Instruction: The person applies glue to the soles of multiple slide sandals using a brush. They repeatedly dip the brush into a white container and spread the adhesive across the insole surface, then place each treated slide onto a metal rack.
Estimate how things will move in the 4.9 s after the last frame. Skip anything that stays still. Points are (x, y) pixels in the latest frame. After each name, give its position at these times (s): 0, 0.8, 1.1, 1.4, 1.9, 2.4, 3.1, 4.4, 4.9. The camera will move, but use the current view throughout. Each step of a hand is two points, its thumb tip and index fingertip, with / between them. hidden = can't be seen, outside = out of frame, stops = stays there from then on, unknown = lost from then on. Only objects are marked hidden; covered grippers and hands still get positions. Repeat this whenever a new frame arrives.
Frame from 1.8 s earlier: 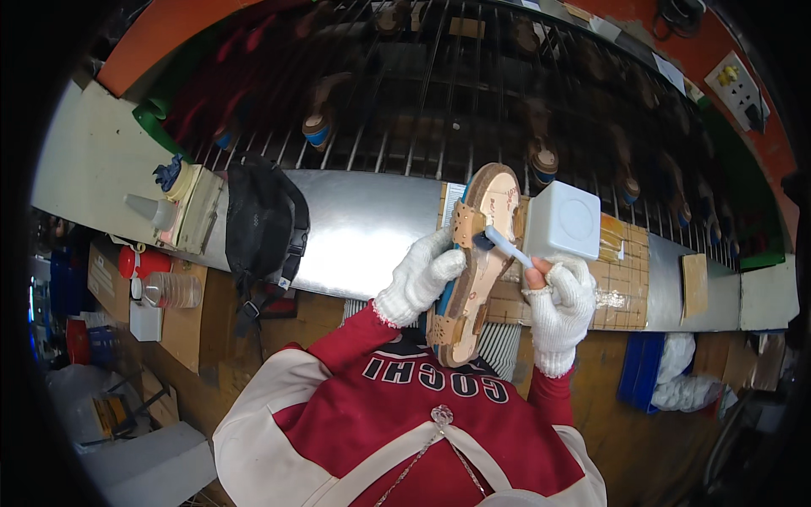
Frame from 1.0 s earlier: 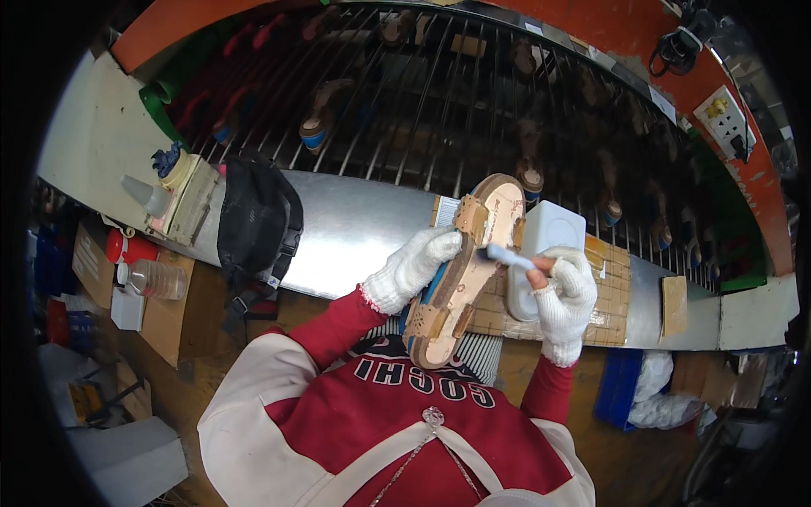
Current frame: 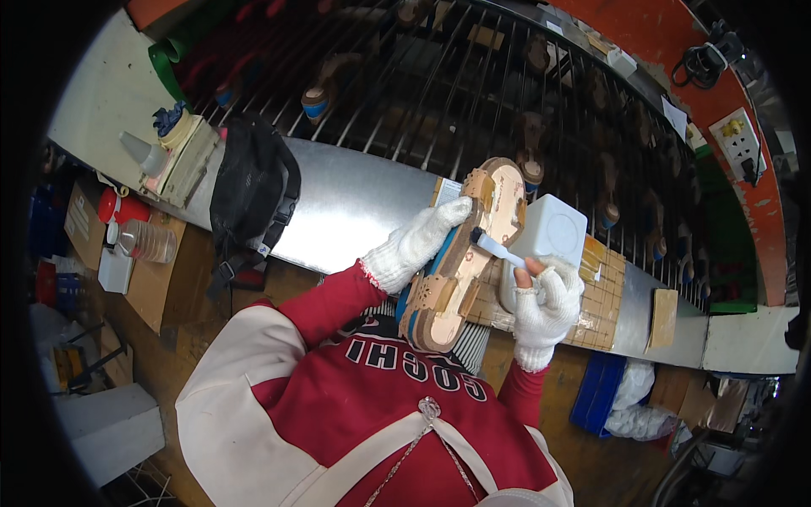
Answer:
light blue glue brush: (501, 251) (486, 273) (477, 286) (499, 252) (491, 226) (455, 275) (451, 299) (452, 301) (507, 191)
tan sandal on blue last: (464, 256) (468, 226) (466, 224) (467, 228) (451, 225) (424, 202) (433, 209) (448, 224) (438, 228)
left hand: (465, 196)/(485, 214) (468, 170)/(483, 184) (464, 166)/(486, 176) (462, 169)/(486, 192) (436, 161)/(469, 173) (397, 151)/(431, 159) (406, 139)/(451, 155) (420, 158)/(468, 173) (413, 183)/(450, 189)
right hand: (515, 271)/(527, 262) (501, 290)/(513, 280) (492, 302)/(506, 291) (510, 281)/(524, 271) (506, 253)/(515, 247) (471, 298)/(485, 294) (476, 306)/(487, 300) (474, 316)/(486, 317) (516, 230)/(525, 228)

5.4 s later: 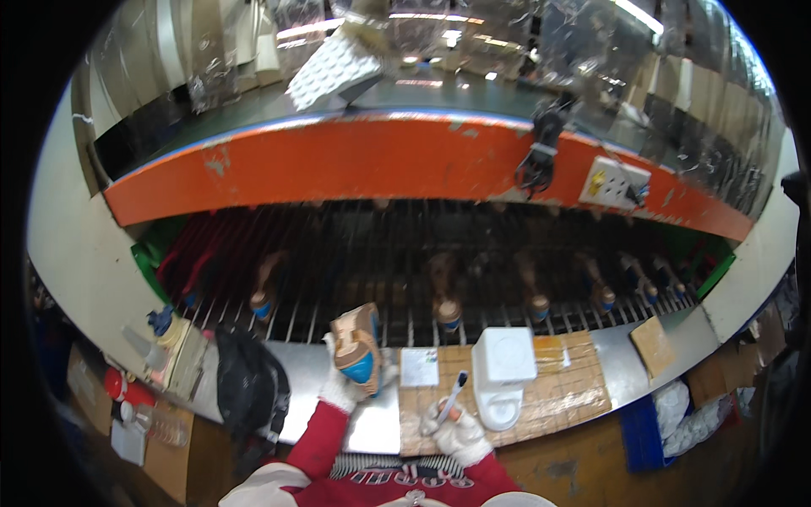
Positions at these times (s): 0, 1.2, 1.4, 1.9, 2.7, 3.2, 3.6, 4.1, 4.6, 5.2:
light blue glue brush: (451, 399) (440, 357) (430, 301) (440, 285) (447, 344) (530, 420) (520, 413) (526, 421) (482, 398) (463, 353)
tan sandal on blue last: (357, 345) (328, 293) stops
tan sandal on blue last: (445, 293) (445, 293) (445, 293) (431, 279) (386, 375) (349, 378) (339, 397) (397, 415) (433, 413) (408, 425)
left hand: (324, 336)/(370, 339) (328, 322)/(350, 325) (354, 320)/(381, 317) (359, 312)/(384, 307) (381, 387)/(414, 363) (344, 402)/(319, 344) (352, 409)/(305, 367) (358, 396)/(371, 362) (416, 394)/(406, 353) (429, 421)/(411, 403)
right hand: (458, 408)/(441, 406) (444, 368)/(435, 379) (419, 320)/(440, 321) (431, 310)/(454, 298) (428, 385)/(456, 370) (541, 431)/(547, 432) (535, 422)/(542, 423) (539, 424)/(537, 433) (495, 414)/(501, 401) (485, 371)/(492, 360)

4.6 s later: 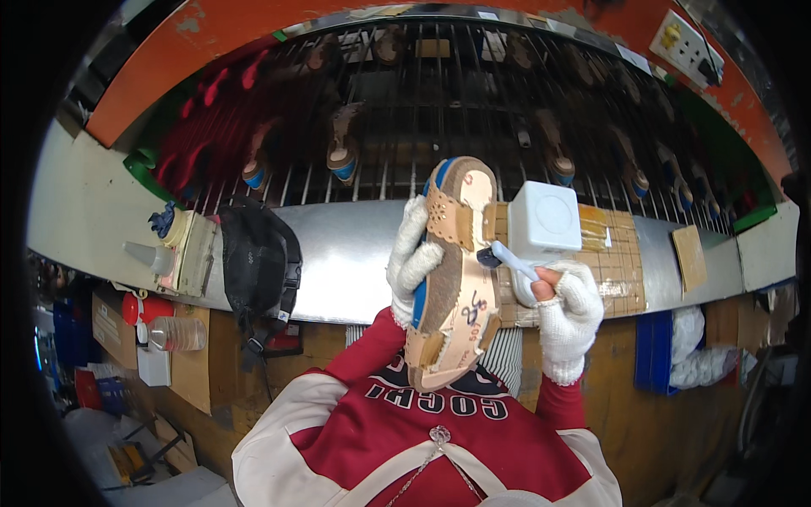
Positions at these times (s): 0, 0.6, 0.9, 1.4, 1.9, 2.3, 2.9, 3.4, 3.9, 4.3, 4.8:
light blue glue brush: (514, 262) (495, 201) (490, 221) (496, 209) (499, 237) (489, 264) (474, 236) (474, 265) (481, 282) (503, 238) (472, 277)
tan sandal on blue last: (454, 274) (418, 288) (407, 287) (417, 276) (423, 271) (412, 259) (402, 257) (399, 249) (413, 236) stops
left hand: (436, 252)/(426, 203) (450, 287)/(429, 262) (450, 289)/(424, 257) (455, 274)/(425, 241) (444, 264)/(423, 230) (418, 246)/(393, 215) (426, 252)/(413, 242) (422, 237)/(403, 228) (425, 213)/(412, 202) (427, 213)/(410, 197) (423, 222)/(399, 195)
right hand: (528, 286)/(537, 270) (520, 228)/(530, 214) (514, 240)/(523, 223) (523, 226)/(532, 211) (528, 233)/(535, 219) (507, 278)/(512, 267) (504, 259)/(514, 246) (490, 282)/(500, 269) (503, 291)/(514, 279) (519, 264)/(533, 253) (491, 298)/(498, 287)

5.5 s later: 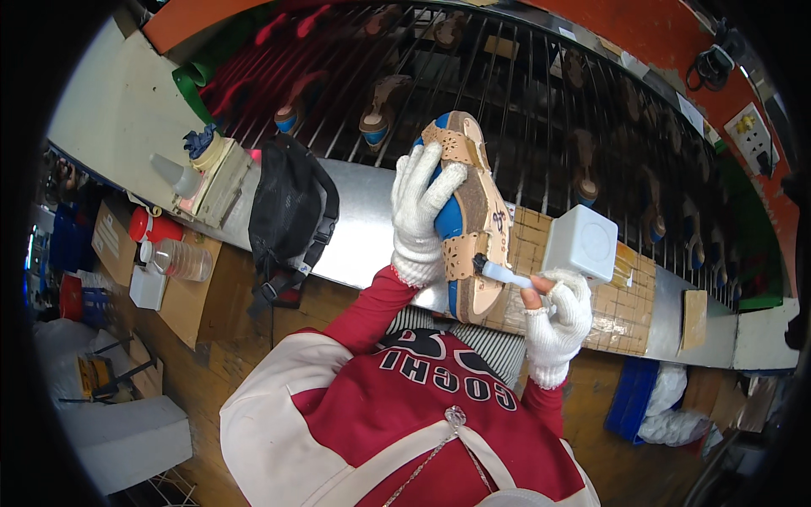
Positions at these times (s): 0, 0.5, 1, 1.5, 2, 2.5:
light blue glue brush: (507, 275) (567, 298) (565, 319) (513, 306) (487, 318) (499, 310)
tan sandal on blue last: (465, 215) (473, 228) (490, 249) (485, 244) (467, 231) (471, 228)
left hand: (472, 205)/(462, 171) (471, 208)/(467, 174) (486, 228)/(489, 200) (482, 228)/(484, 201) (467, 220)/(459, 190) (474, 218)/(463, 179)
right hand: (519, 292)/(531, 282) (573, 326)/(579, 322) (573, 341)/(576, 347) (524, 331)/(533, 325) (509, 324)/(524, 317) (518, 320)/(532, 310)

